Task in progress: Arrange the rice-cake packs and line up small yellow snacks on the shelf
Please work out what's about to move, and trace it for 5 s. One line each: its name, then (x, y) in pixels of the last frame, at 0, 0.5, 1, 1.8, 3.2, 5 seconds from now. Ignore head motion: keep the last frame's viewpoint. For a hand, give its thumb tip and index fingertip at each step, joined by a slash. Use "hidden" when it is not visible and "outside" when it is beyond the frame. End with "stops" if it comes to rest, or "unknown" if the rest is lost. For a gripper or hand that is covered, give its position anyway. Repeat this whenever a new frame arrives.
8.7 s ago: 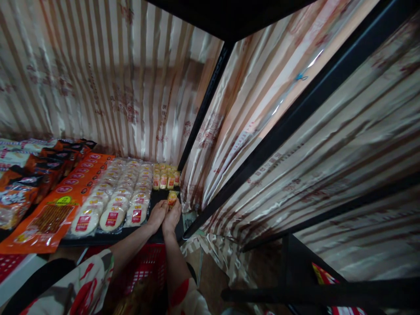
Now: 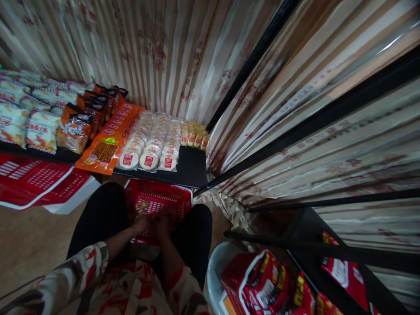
small yellow snack packet: hidden hidden (159, 212) (174, 199) (177, 186) (178, 186)
right hand: (157, 220)/(154, 220) (160, 216)/(156, 216) (167, 208)/(165, 209) (182, 197)/(182, 193) (185, 182)/(186, 178) unknown

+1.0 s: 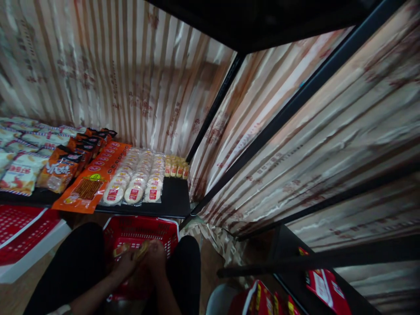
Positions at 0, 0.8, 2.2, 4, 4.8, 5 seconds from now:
small yellow snack packet: (141, 252) (158, 233) (161, 217) (162, 216) (167, 206) (169, 203)
right hand: (151, 246)/(149, 248) (166, 229)/(166, 225) (168, 212)/(169, 208) unknown

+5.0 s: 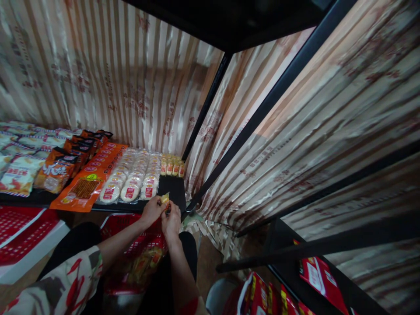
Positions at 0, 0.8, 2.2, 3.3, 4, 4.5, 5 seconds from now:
small yellow snack packet: (165, 199) (173, 190) (177, 173) (177, 171) stops
left hand: (164, 204)/(163, 205) (169, 194)/(171, 192) (174, 183)/(177, 178) (173, 179)/(176, 175) stops
right hand: (166, 211)/(168, 201) (173, 196)/(176, 190) (176, 185)/(179, 177) stops

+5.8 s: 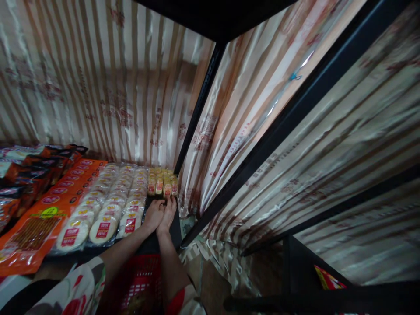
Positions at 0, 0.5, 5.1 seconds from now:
left hand: (160, 206)/(165, 203) (155, 227)/(163, 226) unknown
right hand: (165, 207)/(166, 197) (159, 227)/(159, 215) (134, 278)/(135, 276)

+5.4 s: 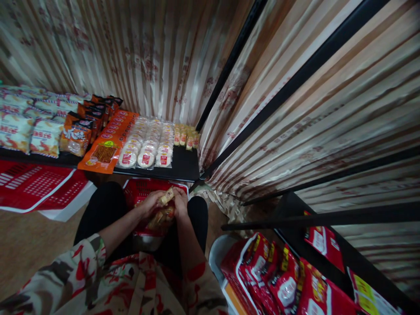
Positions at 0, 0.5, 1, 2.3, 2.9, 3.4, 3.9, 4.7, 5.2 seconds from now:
small yellow snack packet: (167, 197) (171, 194) (174, 191) (170, 183) (175, 174) (181, 164) (183, 159) (185, 147) (184, 143)
left hand: (166, 195)/(169, 194) (171, 191)/(172, 188) (173, 193)/(173, 188) (169, 181)/(170, 183) (176, 174)/(174, 176) (179, 166)/(178, 164) (181, 162)/(183, 158) (186, 154)/(186, 150) (185, 151)/(181, 145)
right hand: (174, 187)/(174, 189) (180, 187)/(178, 188) (183, 180)/(178, 185) (179, 182)/(176, 187) (182, 180)/(181, 175) (181, 172)/(182, 166) (184, 165)/(184, 160) (183, 155)/(185, 149) (183, 152)/(186, 146)

